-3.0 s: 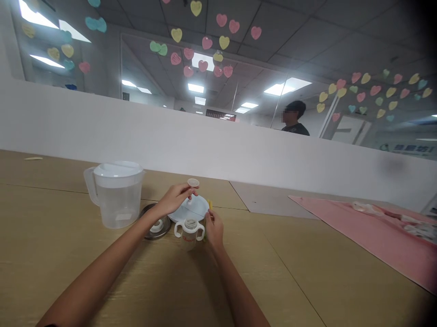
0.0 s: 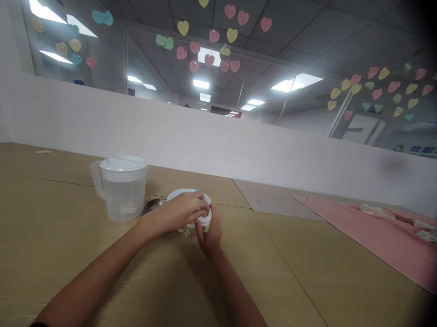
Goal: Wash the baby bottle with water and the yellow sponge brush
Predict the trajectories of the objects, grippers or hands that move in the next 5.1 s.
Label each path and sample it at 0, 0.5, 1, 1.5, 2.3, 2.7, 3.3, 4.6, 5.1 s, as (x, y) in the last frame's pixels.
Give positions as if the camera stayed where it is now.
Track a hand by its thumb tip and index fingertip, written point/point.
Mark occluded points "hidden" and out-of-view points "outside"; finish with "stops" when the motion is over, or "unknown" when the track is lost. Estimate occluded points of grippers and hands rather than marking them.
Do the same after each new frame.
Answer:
white bottle collar ring: (205, 217) (203, 220) (209, 222) (208, 212) (196, 218) (192, 218) (194, 215) (197, 217) (193, 216)
clear silicone nipple: hidden (205, 214) hidden hidden (196, 212) (194, 210) (196, 209) (197, 208) (193, 209)
left hand: (208, 210)/(208, 219) (203, 207)/(205, 210) (200, 216)/(208, 220) (198, 228)/(215, 225) (190, 229)/(206, 202) (190, 231)/(204, 208) (191, 224)/(196, 216) (193, 228)/(203, 206) unknown

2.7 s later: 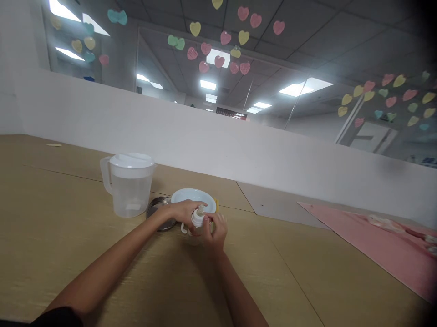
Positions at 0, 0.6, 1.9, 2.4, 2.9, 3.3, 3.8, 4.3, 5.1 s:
clear bottle cap: (165, 203) (165, 203) (165, 203) (168, 206) (170, 209) (188, 188) (205, 212) stops
left hand: (194, 232)/(209, 210) (195, 225)/(201, 216) (198, 229)/(208, 208) unknown
right hand: (207, 217)/(204, 216) (194, 227)/(189, 225) (199, 215)/(211, 203) (193, 217)/(205, 206) (194, 219)/(202, 208) (193, 218)/(203, 206) (193, 218)/(204, 203) (194, 219)/(200, 207) (194, 219)/(198, 209)

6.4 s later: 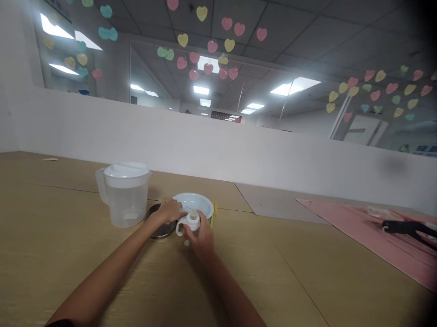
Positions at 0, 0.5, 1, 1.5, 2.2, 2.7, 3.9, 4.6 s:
white bottle collar ring: (193, 221) (194, 220) (197, 220) (195, 219) (198, 204) (183, 184) (187, 202) (201, 210)
clear silicone nipple: (194, 214) (195, 214) (195, 214) (195, 214) (196, 199) (180, 181) hidden (200, 202)
left hand: (189, 211)/(183, 206) (192, 226)/(202, 207) (204, 214)/(195, 207) (191, 226)/(199, 200) (200, 213)/(203, 185) (190, 189)/(183, 172) (182, 204)/(191, 196) (202, 216)/(202, 203)
right hand: (187, 224)/(196, 209) (187, 226)/(199, 209) (186, 227)/(199, 208) (186, 227)/(200, 208) (186, 225)/(198, 208) (186, 225)/(198, 208) (186, 224)/(193, 212) (203, 219)/(207, 203)

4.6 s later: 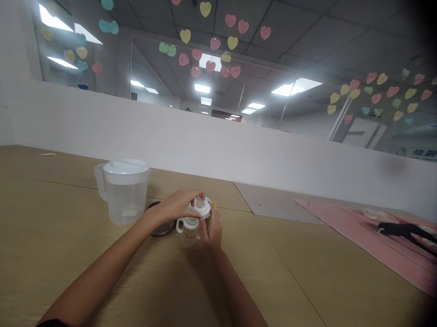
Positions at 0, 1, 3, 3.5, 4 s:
clear silicone nipple: (200, 201) (204, 210) hidden hidden hidden
translucent lidded water pitcher: (127, 191) (127, 191) (126, 189) (147, 184) (148, 186)
left hand: (202, 214)/(203, 201) (209, 218)/(200, 213) (111, 163)/(112, 168) (153, 161)/(150, 162) (154, 161)/(152, 164)
right hand: (203, 217)/(208, 202) (209, 216)/(212, 204) (211, 213)/(208, 216) stops

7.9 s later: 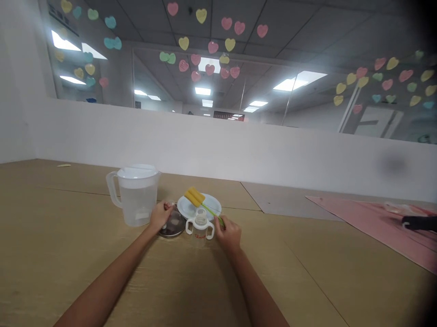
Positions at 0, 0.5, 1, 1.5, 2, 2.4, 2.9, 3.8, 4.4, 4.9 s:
bottle straw with white disc and weight: (168, 213) (169, 217) (170, 222) (171, 227) stops
clear bottle cap: hidden hidden (203, 208) (211, 188) (224, 198) (241, 204) (183, 202) (175, 212) stops
yellow sponge brush with green handle: (206, 207) (216, 203) (220, 204) (219, 204) (214, 208) (215, 209) (223, 201) (219, 203) stops
left hand: (175, 204)/(171, 208) (195, 201)/(196, 199) (201, 207)/(198, 205) (200, 188)/(198, 182) (207, 184)/(206, 189) (203, 196)/(204, 192) (172, 201)/(177, 195) (196, 212)/(204, 209) (200, 217)/(206, 214) (199, 208)/(200, 209)
right hand: (217, 217)/(218, 220) (225, 214)/(223, 219) (228, 213)/(225, 218) (227, 214)/(225, 220) (223, 218)/(223, 222) (224, 218)/(223, 223) (231, 213)/(227, 219) stops

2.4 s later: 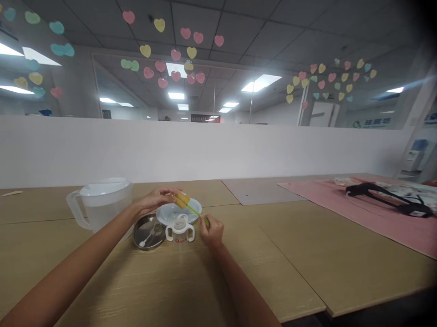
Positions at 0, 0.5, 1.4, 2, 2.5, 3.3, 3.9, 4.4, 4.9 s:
white bottle collar ring: (182, 218) (182, 218) (182, 218) (182, 218) (179, 215) (150, 214) (148, 216) hidden hidden
clear silicone nipple: hidden hidden hidden hidden hidden hidden (177, 213) (175, 195) (154, 220)
clear bottle cap: (182, 199) (153, 208) (145, 220) stops
yellow sponge brush with green handle: (193, 210) (200, 200) (196, 203) (197, 203) (197, 203) (198, 204) (198, 203) (196, 207) (196, 205)
left hand: (177, 199)/(179, 196) (150, 210)/(156, 203) (176, 217)/(185, 212) (180, 221)/(187, 217) (178, 212)/(180, 213) (153, 219)/(151, 214) (174, 215)/(178, 210) (176, 198)/(176, 189) (148, 224)/(153, 220)

